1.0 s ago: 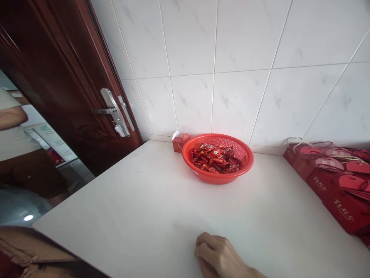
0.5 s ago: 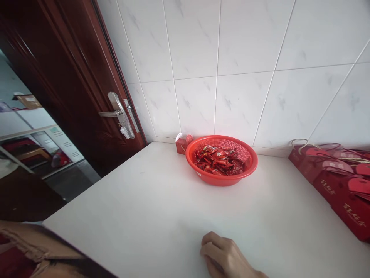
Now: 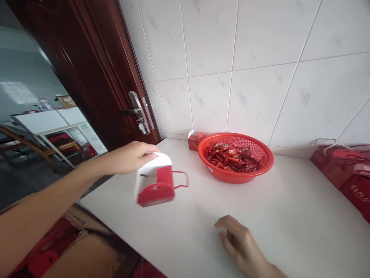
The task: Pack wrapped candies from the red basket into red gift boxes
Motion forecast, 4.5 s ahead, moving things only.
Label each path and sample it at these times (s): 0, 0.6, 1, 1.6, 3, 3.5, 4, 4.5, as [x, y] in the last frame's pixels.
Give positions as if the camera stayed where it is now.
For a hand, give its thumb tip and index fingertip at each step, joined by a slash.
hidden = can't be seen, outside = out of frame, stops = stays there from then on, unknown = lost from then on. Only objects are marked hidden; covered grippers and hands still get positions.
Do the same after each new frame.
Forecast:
red gift box with cord handles: [155, 182] [227, 199] [233, 207] stops
left hand: [165, 156]/[159, 165] [225, 170]/[226, 171] [233, 184]/[240, 184] [226, 196]/[247, 184] [231, 151]/[231, 153] [239, 144]/[238, 149] [233, 157]/[229, 155] [235, 154]/[234, 154]
right hand: [222, 232]/[216, 230] [246, 194]/[241, 188] [238, 187]/[236, 187] [237, 193]/[245, 196] [246, 150]/[248, 152] [239, 142]/[243, 145] [247, 142]/[250, 143] [250, 140]/[251, 141]

